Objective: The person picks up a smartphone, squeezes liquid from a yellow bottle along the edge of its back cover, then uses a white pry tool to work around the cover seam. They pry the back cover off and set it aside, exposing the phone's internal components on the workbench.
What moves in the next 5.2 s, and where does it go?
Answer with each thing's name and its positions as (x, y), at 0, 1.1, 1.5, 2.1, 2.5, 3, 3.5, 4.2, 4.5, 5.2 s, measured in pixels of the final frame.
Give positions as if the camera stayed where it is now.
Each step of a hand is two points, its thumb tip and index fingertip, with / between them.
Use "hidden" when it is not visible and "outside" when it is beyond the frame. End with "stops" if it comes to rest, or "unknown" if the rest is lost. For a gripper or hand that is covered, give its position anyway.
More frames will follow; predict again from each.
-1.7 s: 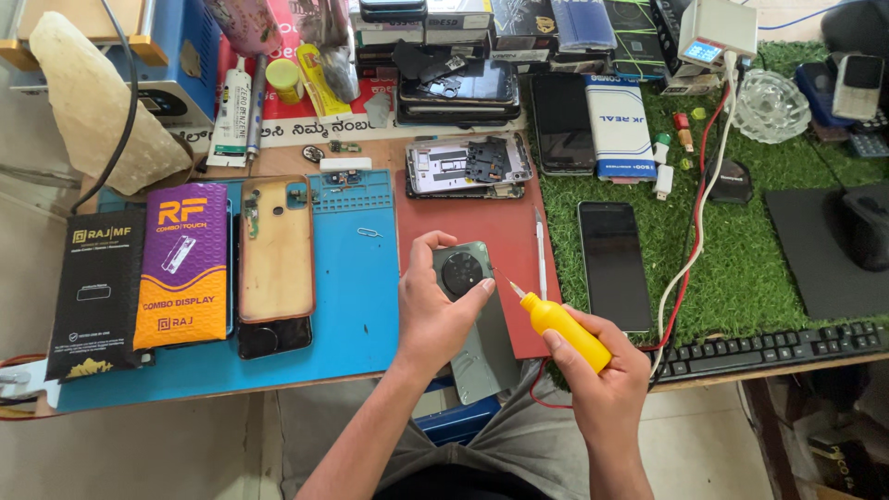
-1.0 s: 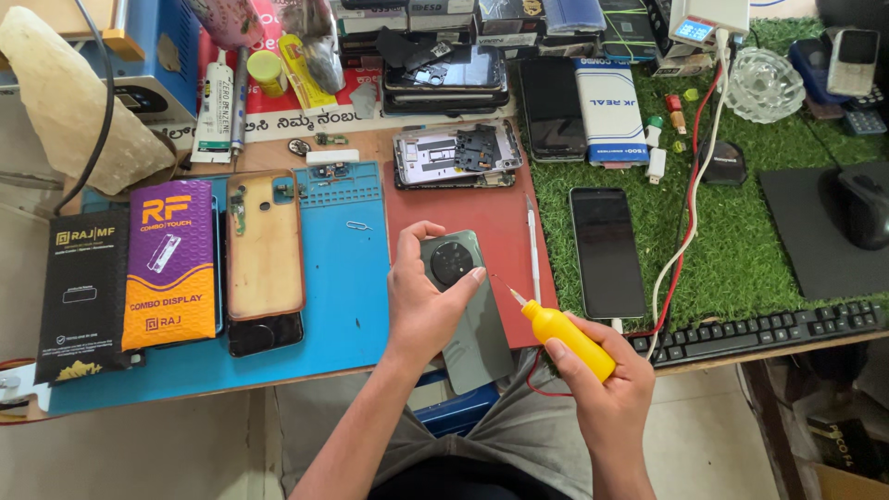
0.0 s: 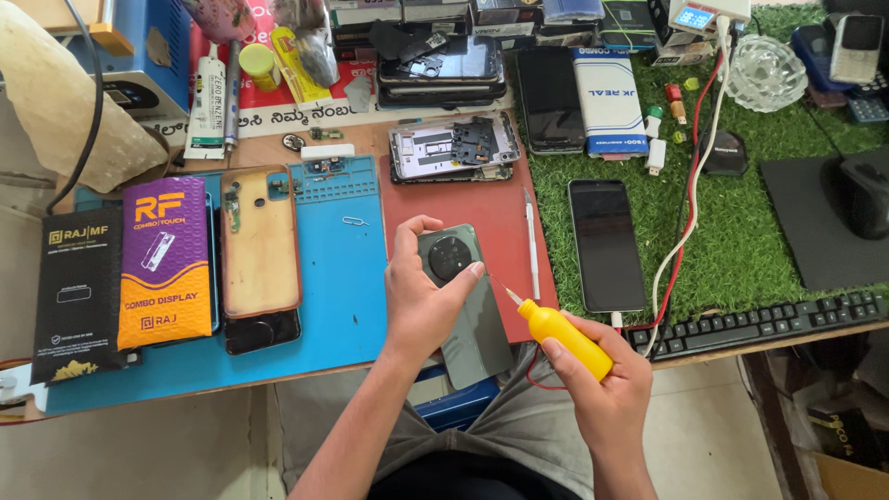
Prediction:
yellow squeeze bottle: (567, 340) (574, 366) (577, 370) (578, 372) (581, 377) (583, 381) (586, 387) (595, 396) (593, 398) (601, 405)
right hand: (554, 346)/(563, 317) (563, 373)/(572, 341) (565, 377)/(574, 345) (566, 380)/(574, 348) (569, 384)/(577, 352) (570, 389)/(577, 357) (574, 396)/(584, 362) (583, 405)/(592, 372) (581, 408)/(589, 374) (590, 414)/(597, 382)

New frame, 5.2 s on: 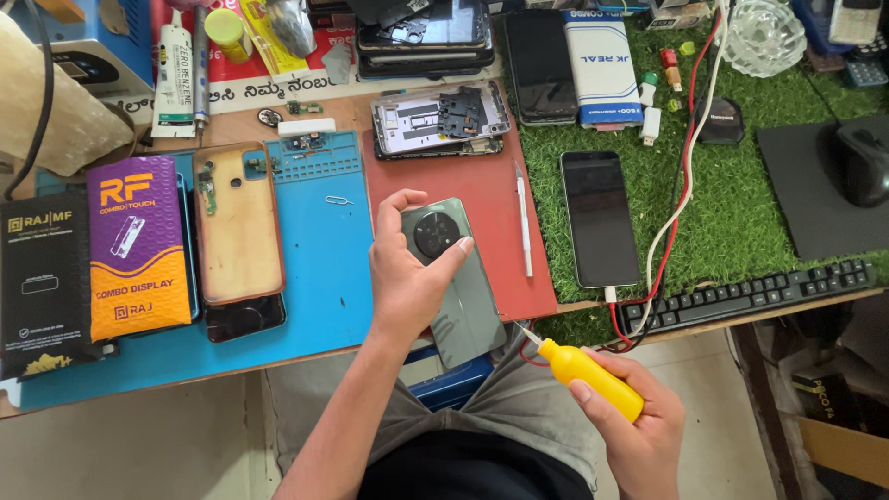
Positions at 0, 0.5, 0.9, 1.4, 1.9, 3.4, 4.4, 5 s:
yellow squeeze bottle: (592, 379) (591, 380) (594, 386) (599, 392) (603, 394) (592, 401) (585, 404) (559, 410)
right hand: (581, 388)/(588, 357) (580, 389)/(587, 358) (583, 393)/(590, 364) (588, 400)/(594, 368) (591, 403)/(597, 371) (582, 411)/(586, 378) (575, 414)/(578, 381) (549, 422)/(550, 385)

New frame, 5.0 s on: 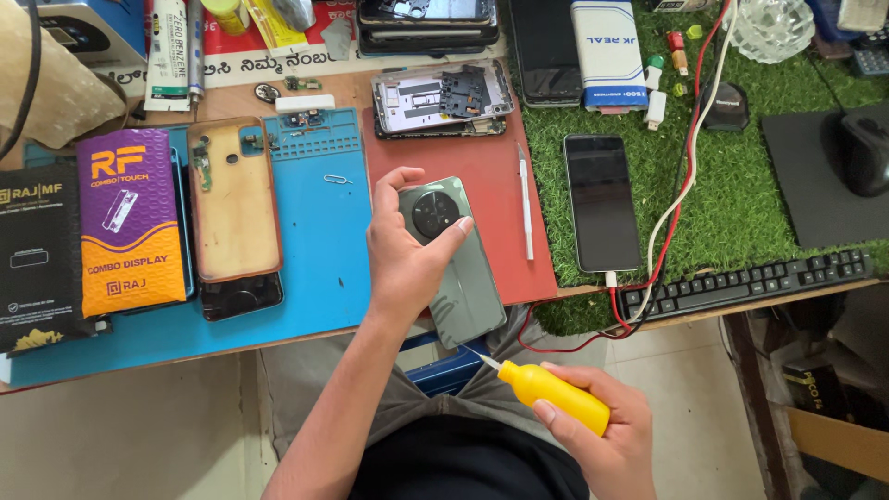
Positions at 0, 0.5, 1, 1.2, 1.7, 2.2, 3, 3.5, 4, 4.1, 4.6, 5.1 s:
dark green smartphone with round camera: (453, 262) (453, 263) (453, 262) (453, 263) (452, 261) (447, 249) (456, 237) stops
yellow squeeze bottle: (554, 396) (565, 395) (593, 389) (583, 391) (548, 398) (608, 355) (575, 346) (565, 352) (569, 355) (567, 355) (559, 352) (565, 338)
left hand: (468, 223)/(421, 175) (467, 224)/(421, 175) (466, 223)/(420, 176) (467, 224)/(420, 176) (467, 223)/(419, 175) (464, 208)/(424, 168) (457, 158)/(428, 129) (432, 176)/(418, 146) (453, 324)/(424, 222) (456, 355)/(440, 249) (442, 263)/(411, 186) (447, 278)/(400, 225)
right hand: (544, 408)/(546, 372) (555, 405)/(559, 370) (582, 397)/(586, 365) (573, 400)/(578, 368) (540, 413)/(540, 376) (604, 381)/(617, 338) (569, 366)/(581, 331) (562, 373)/(573, 337) (567, 376)/(578, 338) (565, 376)/(576, 336) (557, 372)/(567, 334) (557, 360)/(568, 320)

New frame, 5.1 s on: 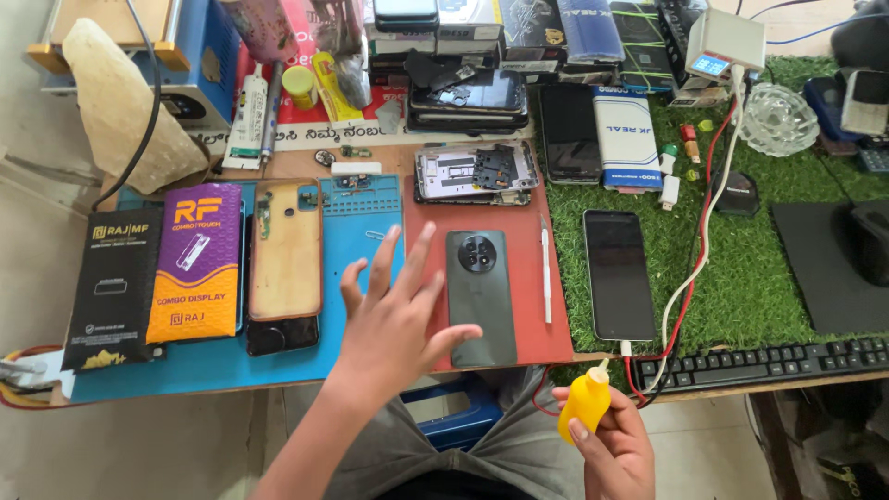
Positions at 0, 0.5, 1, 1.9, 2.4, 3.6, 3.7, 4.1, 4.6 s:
dark green smartphone with round camera: (481, 299) (481, 299) (481, 299) (481, 299) (481, 299) (540, 293) (540, 290) (520, 290) (504, 291)
yellow squeeze bottle: (585, 404) (477, 384) (372, 206) (396, 132) (398, 144) stops
white pry tool: (546, 269) (546, 269) (546, 266) (554, 284) (588, 364) (658, 391) (666, 380) (666, 344) (701, 362)
left hand: (474, 333)/(433, 280) (473, 400)/(481, 347) (378, 221)/(367, 179) (405, 138)/(388, 108) (403, 159)/(371, 98) (538, 339)/(548, 249) (548, 334)/(545, 243) (549, 315)/(511, 240) (542, 310)/(488, 243)
right hand: (576, 427)/(589, 386) (466, 411)/(473, 366) (535, 292)/(545, 272) (556, 294)/(545, 264) (569, 351)/(555, 348) (636, 382)/(616, 360) (643, 372)/(626, 352) (632, 328)/(627, 312) (654, 329)/(629, 321)

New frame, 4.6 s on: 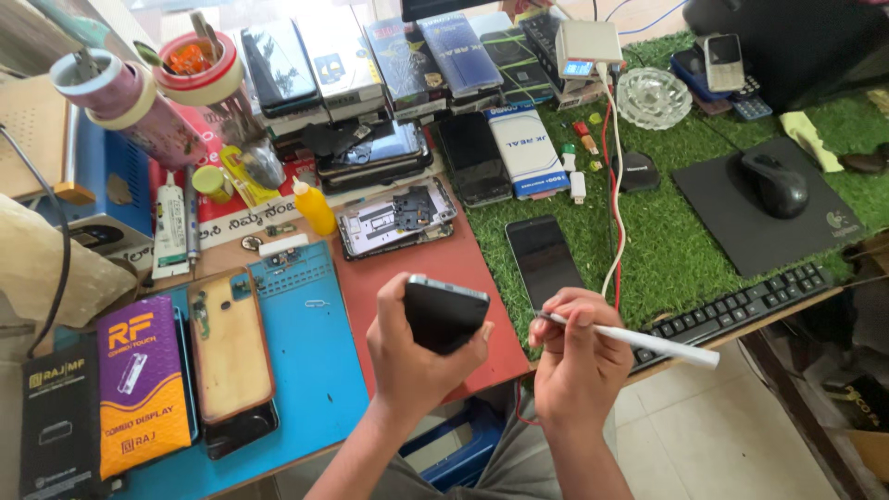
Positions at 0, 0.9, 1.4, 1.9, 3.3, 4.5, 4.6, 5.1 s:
dark green smartphone with round camera: (443, 318) (441, 351) (441, 353) (439, 355) stops
white pry tool: (625, 335) (593, 392) (593, 403) (571, 423) (570, 403) (559, 420) (563, 424) (578, 394)
left hand: (487, 325)/(418, 278) (495, 353)/(418, 312) (495, 354)/(418, 312) (493, 353)/(416, 318) (483, 353)/(408, 319) (484, 352)/(406, 326) (485, 352)/(408, 328) (487, 353)/(412, 322)
right hand: (587, 315)/(567, 313) (537, 372)/(531, 350) (528, 377)/(526, 355) (512, 383)/(517, 364) (514, 381)/(513, 357) (508, 382)/(511, 363) (508, 383)/(512, 364) (507, 373)/(508, 354)

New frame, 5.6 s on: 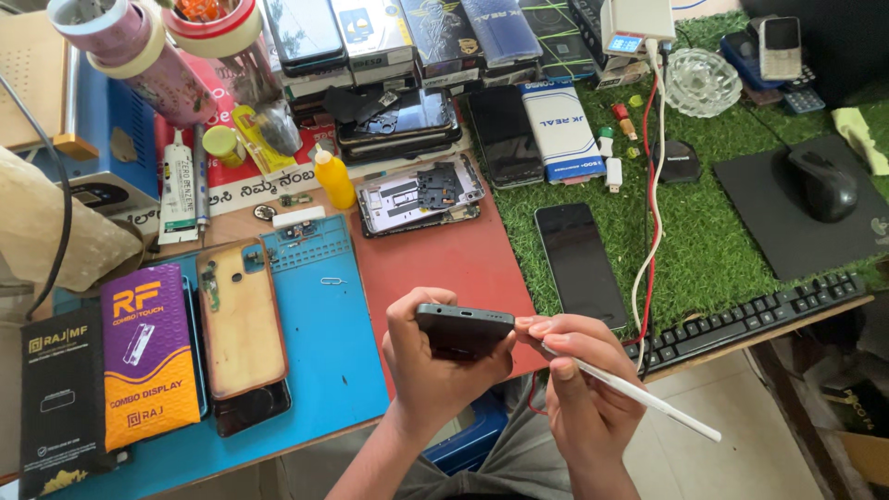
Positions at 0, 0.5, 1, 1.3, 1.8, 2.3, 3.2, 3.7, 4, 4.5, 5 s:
white pry tool: (621, 385) (630, 378) (630, 374) (628, 373) (619, 392) (619, 403) (613, 435) (634, 387) (643, 370) (635, 359) (624, 363)
right hand: (558, 362)/(554, 341) (563, 363)/(570, 343) (566, 359)/(570, 339) (566, 356)/(569, 339) (556, 364)/(562, 346) (557, 366)/(562, 347) (541, 372)/(552, 362) (547, 361)/(555, 348) (552, 354)/(557, 344) (552, 353)/(552, 341) (544, 353)/(546, 337)

